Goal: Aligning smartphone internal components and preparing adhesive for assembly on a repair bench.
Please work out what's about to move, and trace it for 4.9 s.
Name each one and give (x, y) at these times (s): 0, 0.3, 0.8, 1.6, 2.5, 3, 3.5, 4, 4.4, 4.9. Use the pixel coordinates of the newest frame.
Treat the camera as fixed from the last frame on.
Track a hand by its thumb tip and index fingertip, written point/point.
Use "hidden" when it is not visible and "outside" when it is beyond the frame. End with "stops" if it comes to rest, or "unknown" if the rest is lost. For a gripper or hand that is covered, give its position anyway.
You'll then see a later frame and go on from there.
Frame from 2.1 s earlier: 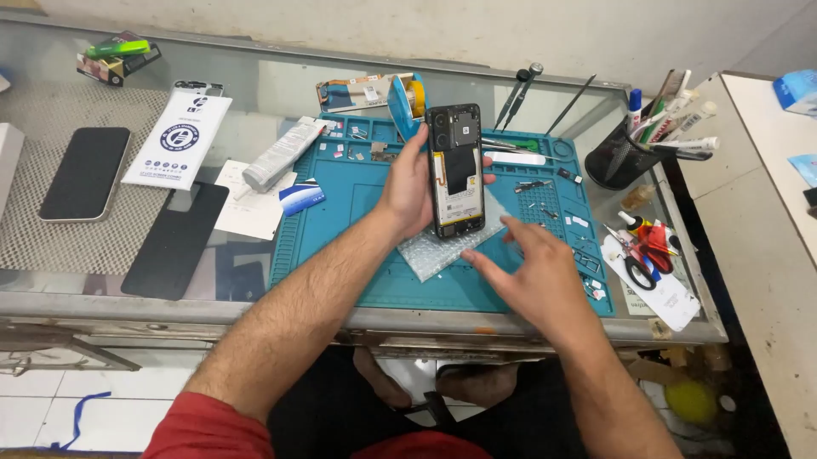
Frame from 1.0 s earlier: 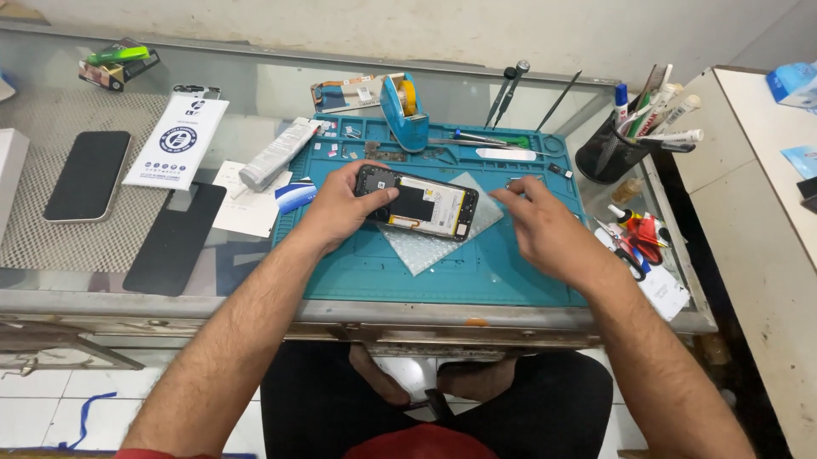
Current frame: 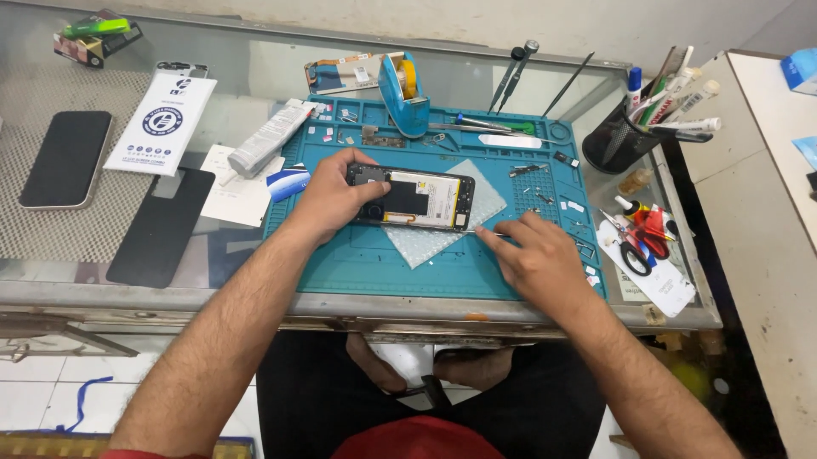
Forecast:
left hand: (392, 193)/(386, 174) (390, 196)/(385, 178) (393, 195)/(387, 174) (393, 192)/(388, 174) (390, 190)/(388, 175) (390, 189)/(387, 176) (387, 193)/(388, 176) (379, 196)/(391, 172) (378, 196)/(391, 172) (379, 188)/(395, 160)
right hand: (498, 241)/(480, 235) (490, 246)/(467, 234) (494, 242)/(478, 233) (496, 240)/(477, 231) (482, 235)/(476, 230) (475, 238)/(471, 232) (475, 226)/(466, 222) (474, 255)/(468, 253) (483, 248)/(468, 231) (469, 184)/(471, 174)

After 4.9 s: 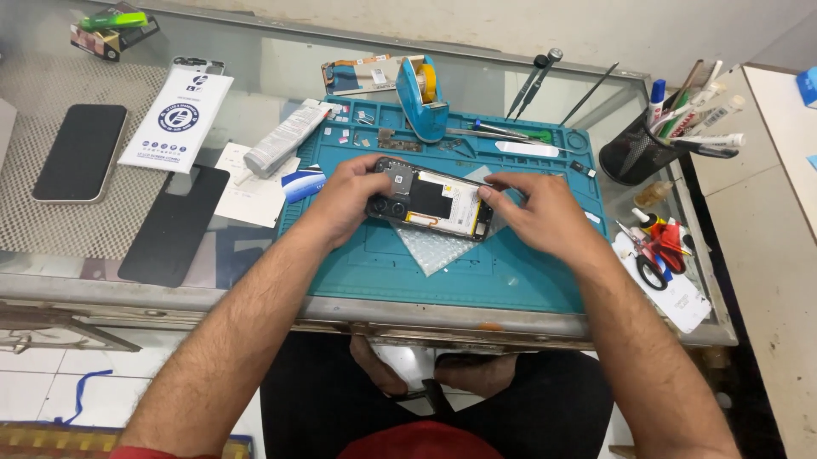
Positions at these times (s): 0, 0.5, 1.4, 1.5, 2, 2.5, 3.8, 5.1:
opened smartphone with exposed battery: (431, 200) (426, 183) (426, 209) (429, 206) (432, 203) (448, 203) stops
thin metal pry tool: hidden hidden (520, 209) (518, 209) (524, 203) (507, 231) (499, 237) (484, 235)
small bubble wrap sheet: (454, 223) (454, 223) (457, 225) (455, 225) (454, 228) (441, 228) stops
left hand: (397, 192)/(414, 164) (401, 171)/(413, 153) (416, 206)/(446, 166) (418, 201)/(443, 168) (419, 195)/(441, 162) (438, 202)/(459, 172) stops
right hand: (487, 191)/(489, 181) (473, 218)/(471, 207) (522, 211)/(509, 194) (520, 211)/(507, 198) (506, 227)/(520, 202) (509, 238)/(497, 223) (504, 243)/(482, 237) (491, 240)/(468, 236)

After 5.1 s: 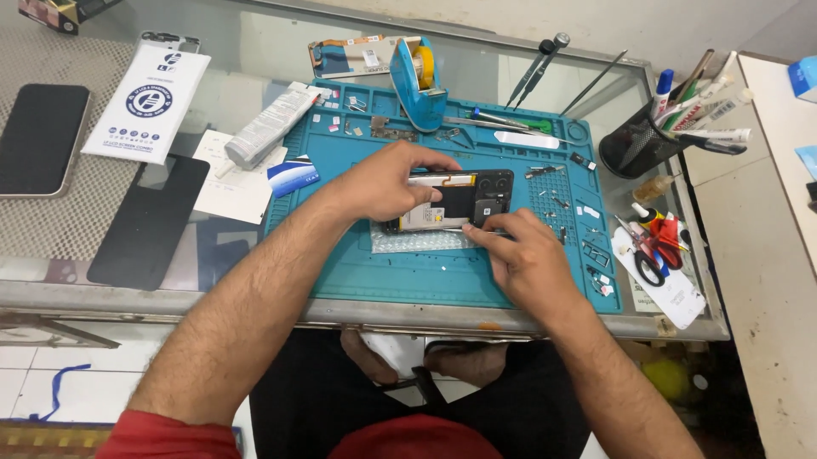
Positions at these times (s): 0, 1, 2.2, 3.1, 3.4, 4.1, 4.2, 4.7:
opened smartphone with exposed battery: (447, 201) (453, 186) (462, 177) (472, 173) (472, 174) (477, 177) stops
left hand: (439, 196)/(459, 169) (444, 184)/(457, 150) (450, 182)/(460, 145) (455, 176)/(461, 136) (456, 177)/(463, 137) (464, 181)/(469, 137) stops
right hand: (492, 237)/(467, 233) (483, 233)/(474, 226) (483, 228)/(481, 217) (482, 223)/(482, 215) (478, 226)/(483, 210) (481, 225)/(481, 220) (478, 229)/(487, 216) (482, 228)/(485, 213)

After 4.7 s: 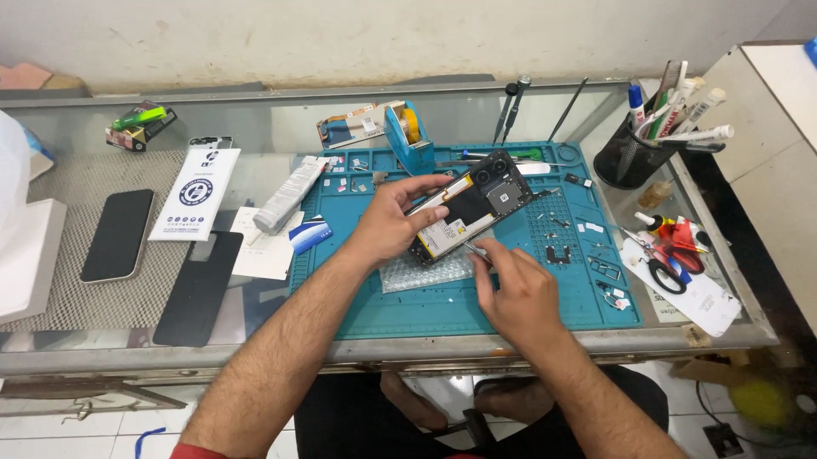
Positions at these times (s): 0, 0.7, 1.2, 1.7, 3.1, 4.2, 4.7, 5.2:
opened smartphone with exposed battery: (465, 209) (464, 207) (455, 232) (448, 236) (453, 237) (454, 218) (457, 210) (451, 231)
thin metal pry tool: (480, 252) (491, 253) (485, 262) hidden (466, 263) (463, 255) (463, 257) (473, 255)
left hand: (452, 215)/(449, 177) (448, 214)/(446, 176) (448, 234)/(454, 202) (441, 233)/(451, 205) (434, 240)/(459, 203) (430, 228)/(447, 184) (432, 222)/(446, 176) (431, 236)/(453, 197)
right hand: (477, 259)/(477, 244) (483, 249)/(481, 243) (479, 264)/(472, 257) (478, 319)/(465, 292) (479, 268)/(458, 265) (473, 261)/(465, 253) stops

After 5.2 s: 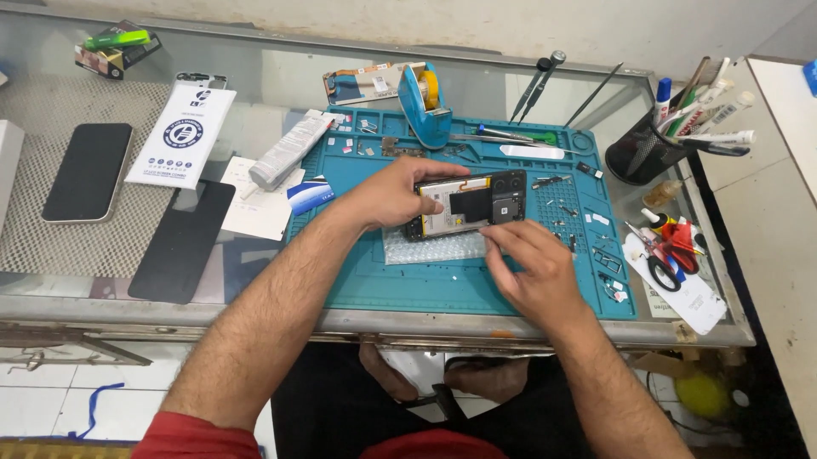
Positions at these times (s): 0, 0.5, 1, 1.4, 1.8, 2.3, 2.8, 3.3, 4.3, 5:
thin metal pry tool: (488, 233) (480, 232) (473, 230) (472, 230) (471, 234) (462, 237) (466, 230) (459, 234) stops
right hand: (487, 239)/(478, 234) (472, 270)/(468, 250) (479, 242)/(468, 236) (483, 241)/(464, 236) (475, 242)/(458, 240) (465, 246)/(446, 238) (477, 239)/(457, 237) (468, 244)/(448, 238) stops

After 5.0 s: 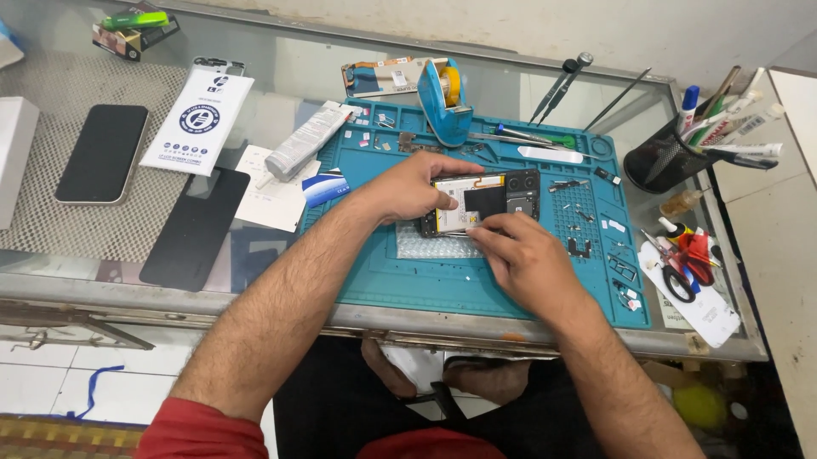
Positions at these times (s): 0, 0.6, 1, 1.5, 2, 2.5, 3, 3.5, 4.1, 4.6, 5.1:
opened smartphone with exposed battery: (477, 203) (487, 171) (485, 167) (482, 197) (482, 204) (482, 204) (482, 203) (484, 204) (482, 186) (487, 164) (489, 161)
thin metal pry tool: (472, 233) (471, 231) (481, 219) (497, 233) (487, 233) (478, 233) (470, 232) (467, 231) (464, 228) (470, 227) (472, 223)
left hand: (456, 209)/(483, 170) (463, 186)/(479, 136) (461, 183)/(475, 132) (461, 200)/(483, 160) (460, 208)/(487, 170) (461, 205)/(489, 170) (461, 207)/(488, 168) (461, 207)/(490, 170) (460, 193)/(482, 150) (463, 180)/(474, 129) (464, 179)/(475, 126)
right hand: (481, 241)/(469, 235) (484, 239)/(471, 232) (488, 225)/(479, 220) (493, 234)/(485, 227) (516, 290)/(506, 284) (484, 250)/(471, 242) (481, 241)/(467, 237) (479, 234)/(462, 232) (473, 234)/(459, 228) (474, 230)/(470, 220) (476, 224)/(472, 218)

